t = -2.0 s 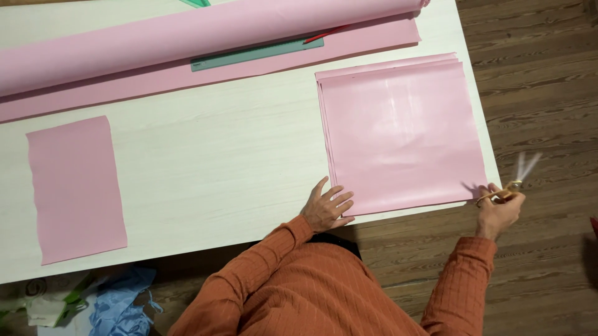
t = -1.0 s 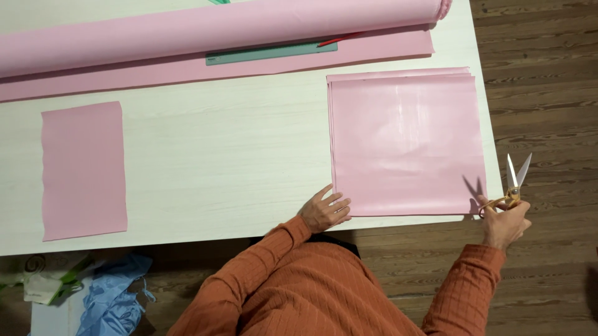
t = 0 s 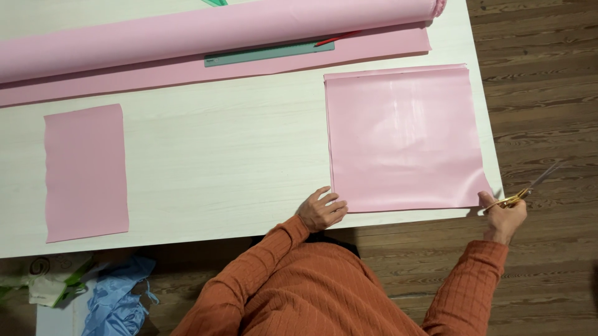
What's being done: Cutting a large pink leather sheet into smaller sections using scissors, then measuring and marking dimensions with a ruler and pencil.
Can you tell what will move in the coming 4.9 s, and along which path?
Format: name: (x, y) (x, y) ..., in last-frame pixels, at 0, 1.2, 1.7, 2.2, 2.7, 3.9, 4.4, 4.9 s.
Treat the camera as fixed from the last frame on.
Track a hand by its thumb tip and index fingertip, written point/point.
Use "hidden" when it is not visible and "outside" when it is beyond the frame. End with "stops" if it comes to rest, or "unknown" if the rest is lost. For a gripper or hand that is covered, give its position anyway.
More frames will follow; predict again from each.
gold-handled scissors: (523, 193) (516, 185) (515, 183) (519, 184) (516, 181) (519, 174) stops
large square pink leather sheet: (405, 143) (404, 134) (403, 132) (403, 131) (402, 127) (403, 129) stops
left hand: (344, 213)/(344, 208) (336, 199)/(340, 198) (336, 196)/(338, 197) (336, 197)/(338, 198) (342, 198)/(340, 193) (342, 199)/(338, 195) (342, 200)/(340, 188) (343, 200)/(340, 187)
right hand: (486, 190)/(505, 195) (478, 186)/(497, 193) (479, 184)/(499, 190) (484, 181)/(502, 189) (486, 183)/(504, 184) (485, 181)/(507, 181) stops

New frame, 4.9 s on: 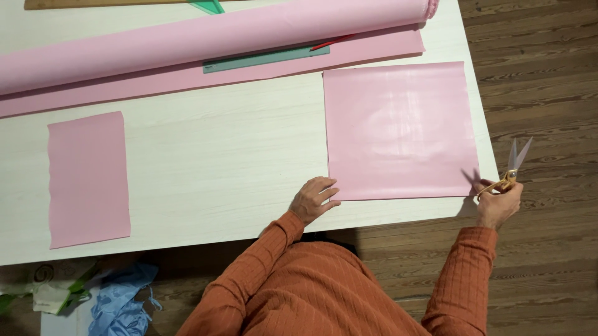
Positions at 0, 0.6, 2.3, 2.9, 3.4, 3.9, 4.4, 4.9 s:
gold-handled scissors: (511, 174) (506, 176) (303, 165) (198, 206) (216, 203) (237, 199) (171, 120) (170, 122)
left hand: (339, 204)/(336, 191) (340, 205)/(333, 196) (282, 217)/(286, 205) outside unknown
right hand: (480, 183)/(502, 181) (475, 185)/(499, 182) (287, 182)/(297, 179) (177, 266)/(190, 251) (366, 279)/(370, 278) (255, 177)/(225, 169) (172, 135)/(169, 152) (164, 139)/(173, 155)

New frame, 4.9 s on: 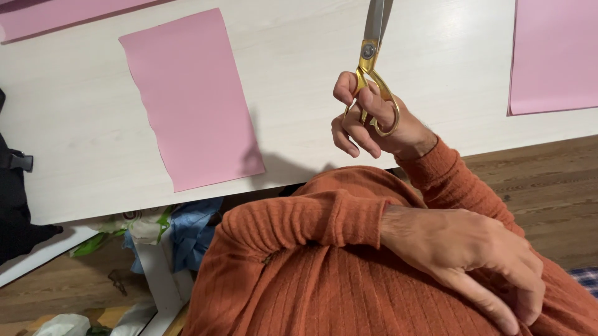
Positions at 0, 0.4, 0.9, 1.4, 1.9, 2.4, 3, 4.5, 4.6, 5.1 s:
gold-handled scissors: (369, 52) (364, 47) (356, 53) (352, 61) (380, 81) (342, 106) (372, 108) (336, 116) (337, 114) (347, 117)
small pink leather piece with a wavy edge: (196, 101) (196, 101) (196, 101) (196, 101) (196, 101) (196, 101) (196, 101) (243, 101) (263, 99) (286, 100)
left hand: (502, 330)/(516, 319) (498, 322)/(466, 282) (530, 300)/(498, 286) (512, 305)/(529, 294) (241, 134)/(222, 116) (256, 147)/(242, 153) (378, 175)/(358, 183) (277, 170)/(264, 137) (275, 173)/(274, 140) (267, 164)/(255, 124)
right hand: (370, 85)/(355, 105) (368, 83)/(352, 104) (360, 86)/(346, 106) (359, 89)/(346, 111) (360, 106)/(364, 109) (336, 134)/(343, 138) (361, 136)/(365, 143) (336, 141)/(343, 144) (336, 140)/(343, 143) (346, 139)/(348, 146)

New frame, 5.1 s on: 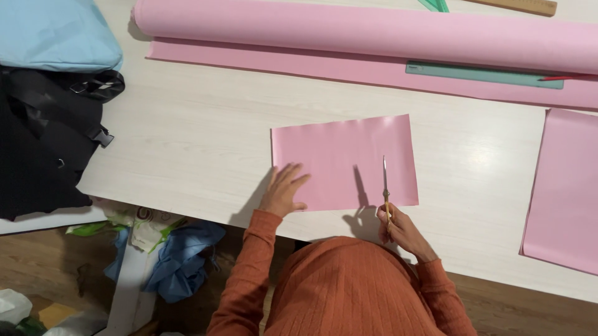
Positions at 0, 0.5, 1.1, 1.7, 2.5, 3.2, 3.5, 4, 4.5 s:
gold-handled scissors: (386, 194) (384, 194) (433, 180) (465, 185) (462, 177) (460, 174) (442, 176) stops
small pink leather piece with a wavy edge: (343, 165) (337, 162) (323, 154) (329, 161) (318, 156) stops
green transparent ruler: (485, 75) (485, 75) (485, 75) (485, 75) (485, 75) (485, 75) (485, 75) (468, 79) (435, 110)
left hand: (305, 210)/(309, 174) (277, 186)/(284, 160) (308, 210)/(304, 165) (290, 207)/(298, 164) (285, 224)/(268, 171) (287, 220)/(269, 172) (287, 219)/(274, 176) (297, 209)/(276, 176) (298, 208)/(281, 176)
right hand: (382, 212)/(379, 219) (384, 210)/(378, 220) (420, 199)/(425, 199) (454, 206)/(470, 203) (458, 198)/(469, 192) (453, 199)/(468, 191) (461, 176)/(471, 168) (420, 85)/(422, 69) (386, 117)/(384, 110)

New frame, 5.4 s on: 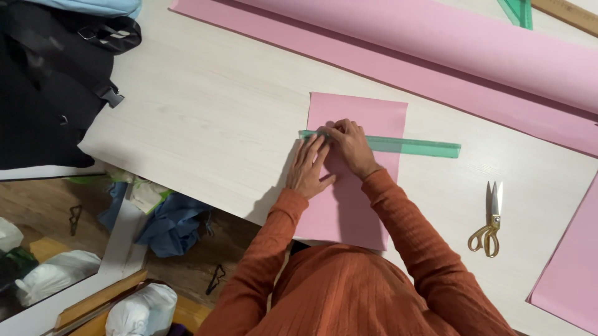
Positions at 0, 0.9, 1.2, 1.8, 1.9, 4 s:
green transparent ruler: (380, 144) (382, 150) (382, 151) (383, 152) (384, 152) (442, 170)
red pencil: (596, 124) (596, 124) (596, 124) (596, 124) (596, 124) (597, 157)
left hand: (339, 176)/(328, 143) (337, 180)/(329, 146) (337, 180)/(330, 147) (338, 180)/(330, 148) (338, 180)/(330, 148) (355, 204)/(374, 160)
right hand: (335, 138)/(326, 126) (424, 167)/(436, 153) (426, 167)/(435, 154) (427, 169)/(435, 155) (426, 169)/(435, 155) (594, 174)/outside

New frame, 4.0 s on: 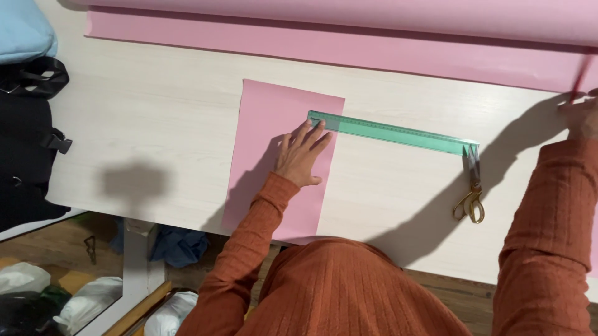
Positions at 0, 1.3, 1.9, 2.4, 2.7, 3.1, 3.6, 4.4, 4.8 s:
green transparent ruler: (393, 134) (376, 125) (376, 123) (376, 123) (374, 120) (374, 121) (374, 122) (373, 124) (331, 123)
red pencil: (580, 77) (351, 114) (389, 75) (323, 94) (317, 105) (314, 104) (316, 104) (374, 129) (324, 134)
left hand: (320, 185)/(330, 135) (327, 181)/(315, 132) (328, 180)/(315, 131) (329, 178)/(315, 134) (327, 176)/(313, 133) (327, 176)/(313, 132) (327, 177)/(313, 133) (327, 180)/(314, 132) (328, 177)/(315, 150)
right hand: (580, 97)/(586, 92) (354, 132)/(361, 117) (386, 106)/(379, 113) (311, 113)/(314, 109) (305, 113)/(313, 111) (304, 113)/(311, 111) (305, 114)/(312, 112) (377, 138)/(378, 118) (338, 131)/(334, 113)

